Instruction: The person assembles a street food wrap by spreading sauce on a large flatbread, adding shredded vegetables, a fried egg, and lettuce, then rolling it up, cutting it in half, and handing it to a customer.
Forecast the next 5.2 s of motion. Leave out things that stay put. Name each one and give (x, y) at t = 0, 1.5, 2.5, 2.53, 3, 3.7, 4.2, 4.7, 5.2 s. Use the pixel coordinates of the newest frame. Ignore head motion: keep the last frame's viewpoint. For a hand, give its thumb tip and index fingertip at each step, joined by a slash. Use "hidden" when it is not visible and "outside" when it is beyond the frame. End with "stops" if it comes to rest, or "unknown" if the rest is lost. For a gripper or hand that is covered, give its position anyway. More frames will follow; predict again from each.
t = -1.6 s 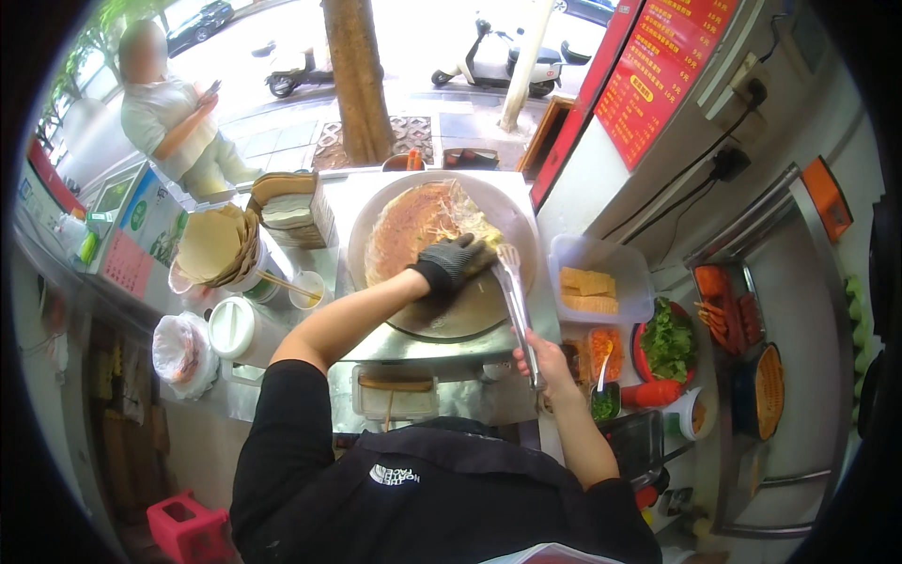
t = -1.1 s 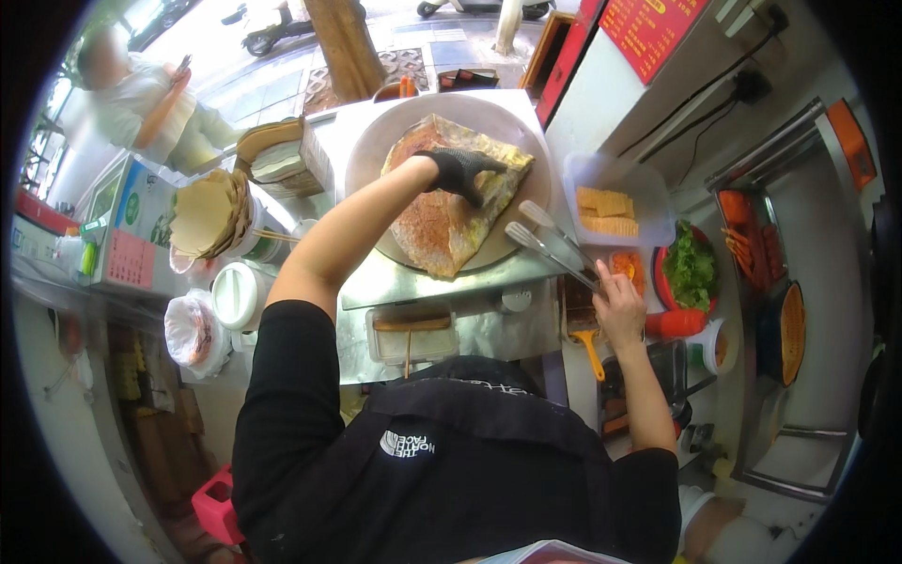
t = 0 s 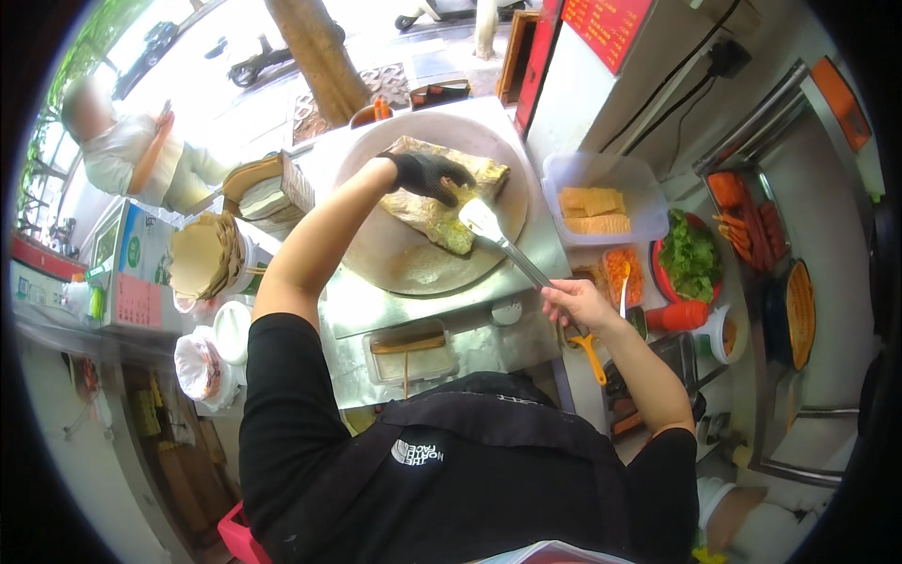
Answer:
flatbread wrap: (443, 195) (404, 226) (424, 234) (425, 235) (422, 226) (423, 210) (445, 179) (414, 190) (408, 216)
metal tongs: (519, 258) (448, 223) (491, 247) (495, 247) (529, 274) (522, 235) (560, 239) (648, 404) (656, 380)
left hand: (455, 201)/(468, 185) (417, 280)/(417, 256) (403, 273)/(428, 243) (403, 267)/(428, 238) (393, 221)/(404, 170) (385, 207)/(386, 161) (417, 189)/(408, 137) (402, 233)/(379, 171) (377, 280)/(344, 232)
right hand: (547, 289)/(539, 292) (492, 224)/(485, 208) (542, 286)/(533, 272) (548, 286)/(539, 271) (581, 297)/(577, 268) (570, 271)/(563, 249) (570, 296)/(575, 283) (633, 409)/(641, 419) (627, 377)/(641, 384)

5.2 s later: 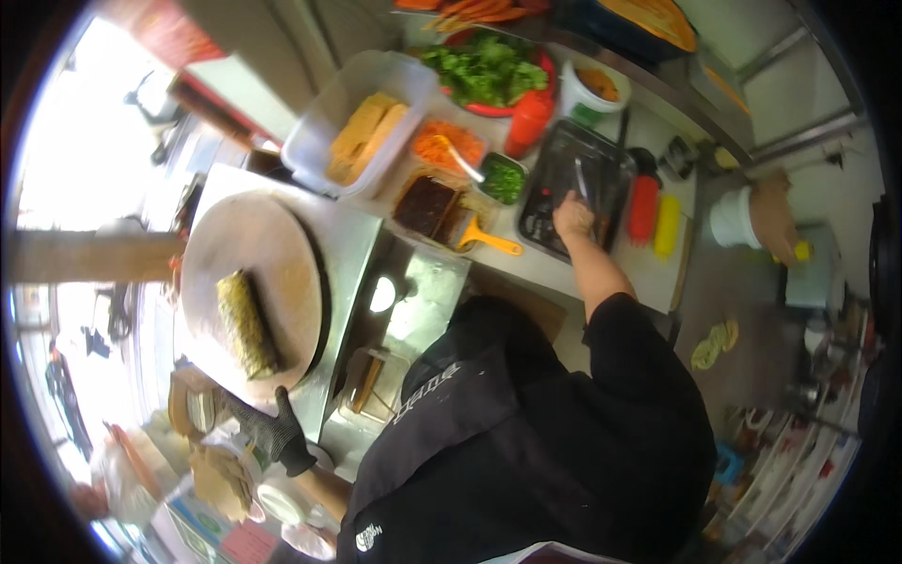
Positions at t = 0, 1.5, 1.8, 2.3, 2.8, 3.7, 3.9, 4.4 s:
flatbread wrap: (247, 324) (247, 324) (245, 322) (245, 319) (240, 335) (245, 346) stops
metal scraper with wooden handle: (567, 197) (209, 358) (211, 356) (211, 351) (193, 360) (201, 355) (198, 347) (207, 327)
left hand: (281, 386)/(229, 388) (302, 398)/(260, 406) (278, 347)/(242, 353) (280, 344)/(245, 350) (284, 363)/(244, 370) (301, 394)/(262, 406) (303, 395)/(264, 408) (324, 427)/(281, 436)
right hand: (555, 207)/(574, 198) (208, 331)/(197, 305) (208, 333)/(196, 311) (208, 324)/(196, 304) (186, 331)/(174, 307) (192, 331)/(180, 315) (191, 328)/(177, 311) (193, 312)/(189, 298)

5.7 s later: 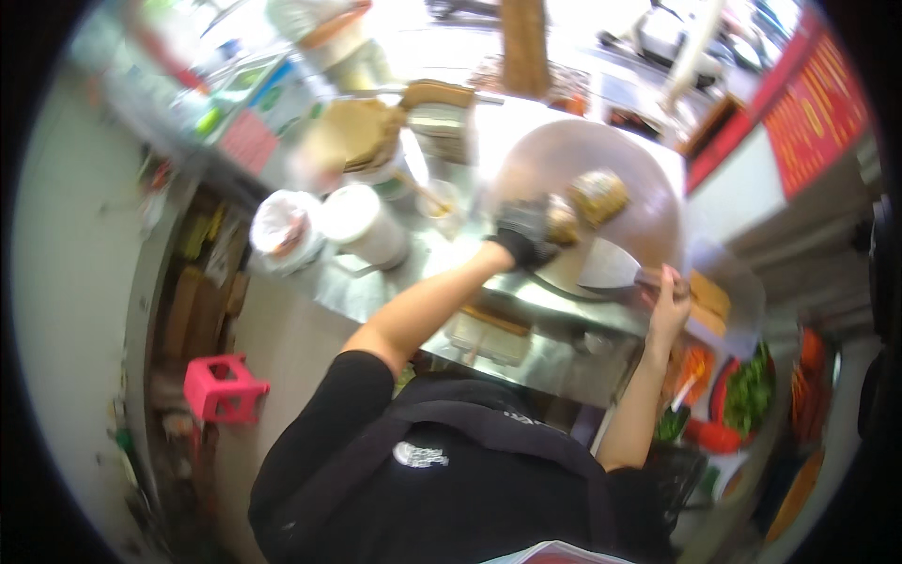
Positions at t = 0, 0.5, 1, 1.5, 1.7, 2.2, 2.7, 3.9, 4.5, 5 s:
flatbread wrap: (558, 220) (437, 130) (395, 150) (309, 156) stops
cut half of wrap: (599, 196) (599, 196) (599, 196) (599, 196) (599, 196) (599, 196) hidden (615, 200) (359, 146) (368, 153)
metal scraper with wooden handle: (623, 269) (458, 153) (378, 136) (375, 148) (375, 146) (370, 124) (357, 96) (623, 243) (368, 138) (564, 223)
brown paper wrapper: (352, 134) (352, 134) (352, 134) (347, 134) (358, 135) (359, 131) (281, 111) (300, 152) stops
left hand: (556, 248)/(545, 197) (448, 160)/(439, 120) (377, 160)/(389, 138) (337, 122)/(332, 102) (345, 117)/(342, 100) (359, 134)/(364, 134) (270, 114)/(272, 109) (621, 219)/(626, 193) (371, 131)/(378, 128) (364, 137)/(376, 130)
right hand: (666, 269)/(660, 267) (482, 148)/(480, 143) (388, 118)/(397, 129) (368, 158)/(368, 148) (371, 154)/(370, 147) (372, 132)/(369, 122) (361, 72)/(361, 71) (643, 264)/(641, 261) (375, 128)/(380, 129) (576, 298)/(587, 288)

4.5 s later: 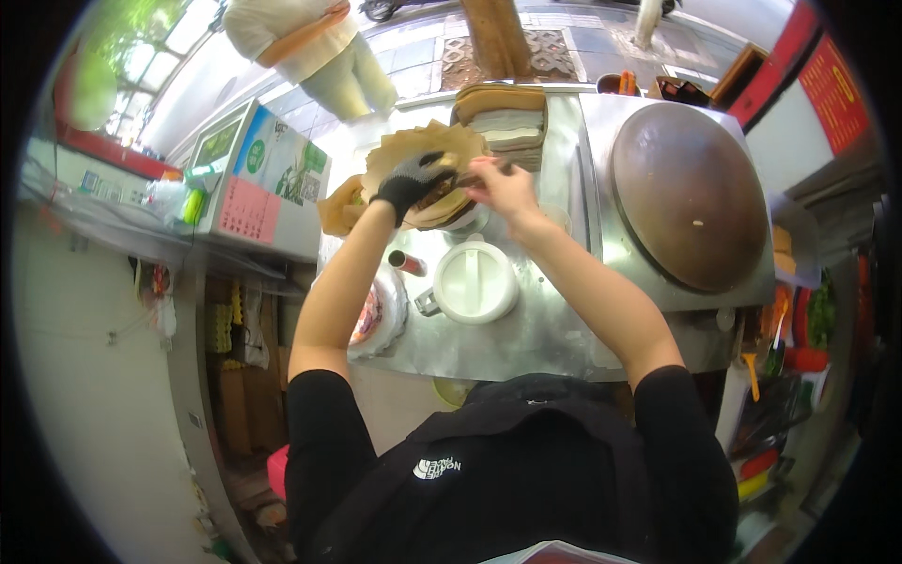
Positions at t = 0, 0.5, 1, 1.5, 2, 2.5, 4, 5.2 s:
metal scraper with wooden handle: (472, 178) (723, 240) hidden hidden hidden hidden hidden hidden
brown paper wrapper: (420, 164) (420, 164) (420, 164) (420, 164) (420, 164) (420, 164) (454, 175) (321, 197)
left hand: (457, 165)/(453, 156) (428, 170)/(437, 158) (572, 323)/(594, 321) (553, 367)/(563, 358) (526, 365)/(534, 359) (454, 396)/(465, 378) (451, 155)/(444, 145) (259, 450)/(259, 445)
right hand: (483, 164)/(481, 162) (746, 309)/(748, 296) (775, 430)/(776, 431) (577, 365)/(570, 348) (531, 348)/(533, 343) (548, 302)/(556, 300) (455, 166)/(461, 143) (313, 172)/(315, 152)

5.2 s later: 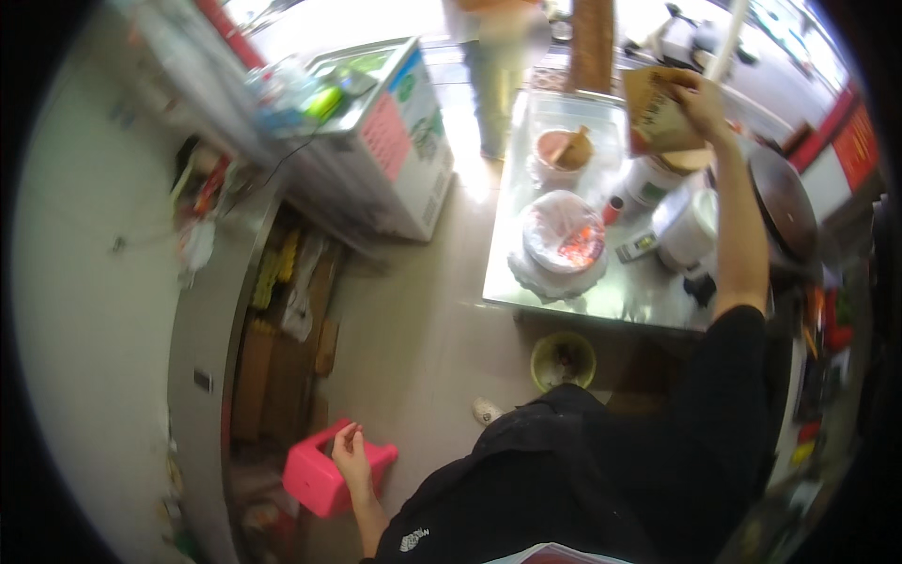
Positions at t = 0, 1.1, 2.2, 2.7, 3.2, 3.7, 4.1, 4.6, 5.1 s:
cut half of wrap: hidden hidden (550, 176) (551, 165) (552, 164) (549, 150) hidden hidden hidden
brown paper wrapper: (661, 110) (563, 150) (555, 167) (549, 157) (550, 152) (550, 139) (551, 137) (528, 78) (510, 42)
clear plastic bag: (560, 165) (560, 165) (560, 165) (575, 166) (569, 158) (551, 150) (545, 143) (529, 69) (511, 39)
left hand: (362, 428)/(361, 421) (512, 140)/(516, 138) (560, 143)/(560, 144) (560, 142)/(565, 140) (535, 154)/(539, 149) (527, 147)/(530, 148) (546, 121)/(552, 107) (523, 31)/(541, 25) (491, 16)/(504, 14)
right hand: (674, 90)/(667, 80) (560, 136)/(564, 135) (591, 179)/(593, 183) (577, 158)/(579, 160) (590, 150)/(591, 151) (545, 147)/(555, 152) (571, 132)/(570, 137) (538, 35)/(543, 27) (507, 11)/(517, 9)

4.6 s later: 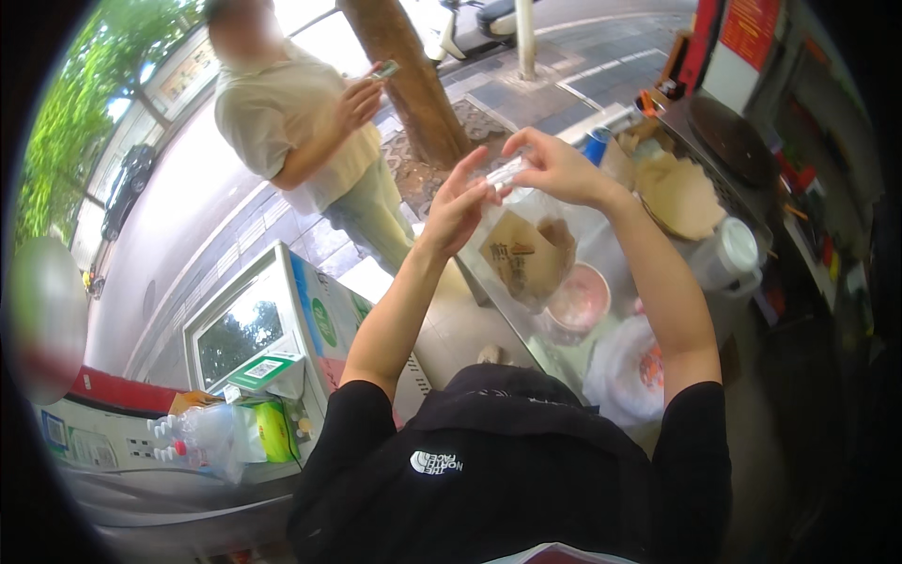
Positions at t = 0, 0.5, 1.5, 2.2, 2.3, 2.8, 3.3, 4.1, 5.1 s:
brown paper wrapper: (527, 255) (412, 184) (366, 77) (366, 77) (366, 77) hidden hidden hidden hidden
clear plastic bag: (524, 243) (409, 176) (367, 79) (367, 79) (367, 79) hidden hidden hidden hidden
clear rectangular plastic lid: (547, 227) (547, 227) (547, 227) (538, 235) (537, 236) (537, 205) (561, 215) (561, 215) hidden
left hand: (489, 190)/(486, 153) (364, 160)/(376, 144) (559, 309)/(558, 316) (505, 280)/(494, 293) (502, 274)/(492, 285) (502, 227)/(495, 234) (677, 390)/(696, 368) (705, 474)/(722, 458) (807, 349)/(806, 328)
right hand: (517, 184)/(509, 162) (388, 142)/(392, 127) (649, 411)/(663, 420) (644, 410)/(641, 410) (640, 422)/(639, 422) (635, 429)/(639, 426) (528, 547)/(528, 550) (643, 536)/(637, 537) (814, 270)/(813, 268)

